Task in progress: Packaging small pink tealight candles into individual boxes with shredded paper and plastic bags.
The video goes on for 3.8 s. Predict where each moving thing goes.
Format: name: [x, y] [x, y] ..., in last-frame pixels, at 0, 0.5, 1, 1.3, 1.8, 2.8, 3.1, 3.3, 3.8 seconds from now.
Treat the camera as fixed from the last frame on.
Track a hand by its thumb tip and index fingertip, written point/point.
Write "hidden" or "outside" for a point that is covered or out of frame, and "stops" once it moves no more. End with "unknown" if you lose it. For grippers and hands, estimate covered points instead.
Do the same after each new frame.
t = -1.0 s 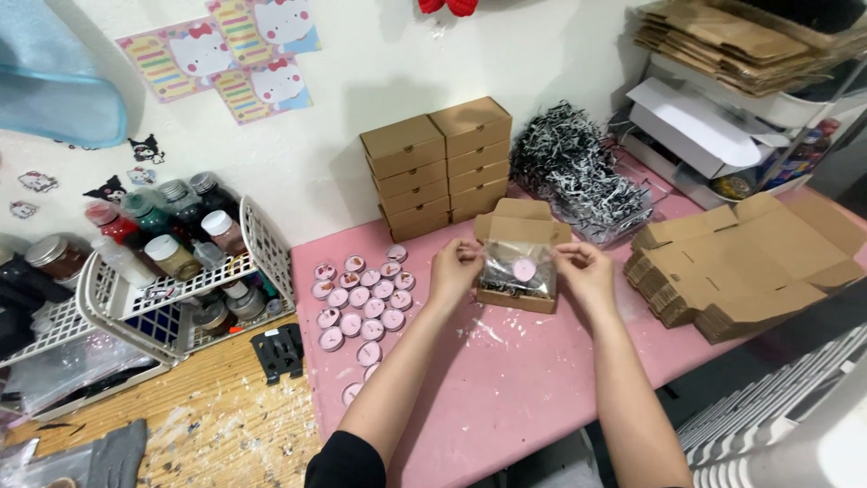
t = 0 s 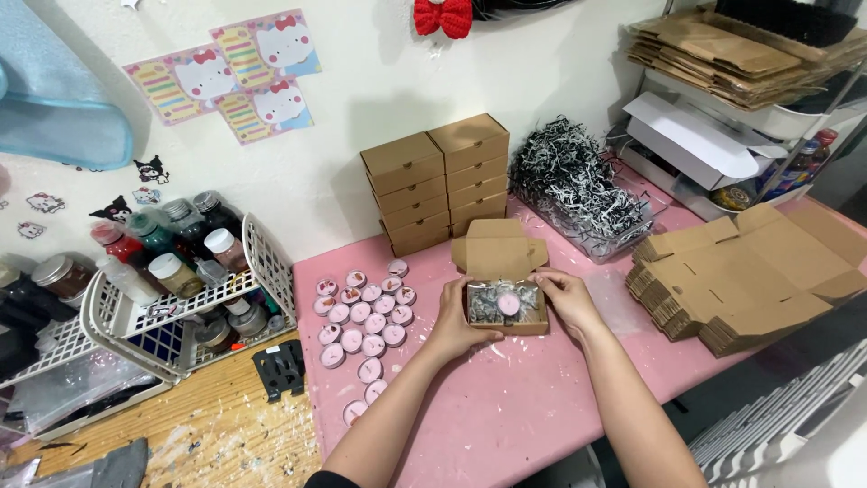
small brown cardboard box: [505, 300] [508, 303] [492, 290] [491, 291] [490, 291] [487, 274] [466, 241] [417, 160] [391, 141]
clear plastic bag with pink candle: [507, 302] [507, 302] [491, 293] hidden hidden hidden hidden hidden hidden
left hand: [501, 340]/[468, 275] [506, 331]/[444, 266] [493, 317]/[447, 271] [490, 316]/[445, 269] [473, 293]/[450, 269] [488, 306]/[464, 270] [466, 278]/[444, 238] [418, 197]/[371, 160] [384, 170]/[350, 140]
right hand: [538, 278]/[531, 277] [545, 276]/[549, 260] [511, 299]/[523, 261] [496, 317]/[523, 258] [501, 298]/[509, 271] [501, 300]/[508, 262] [485, 270]/[493, 229] [436, 193]/[442, 148] [408, 157]/[416, 124]

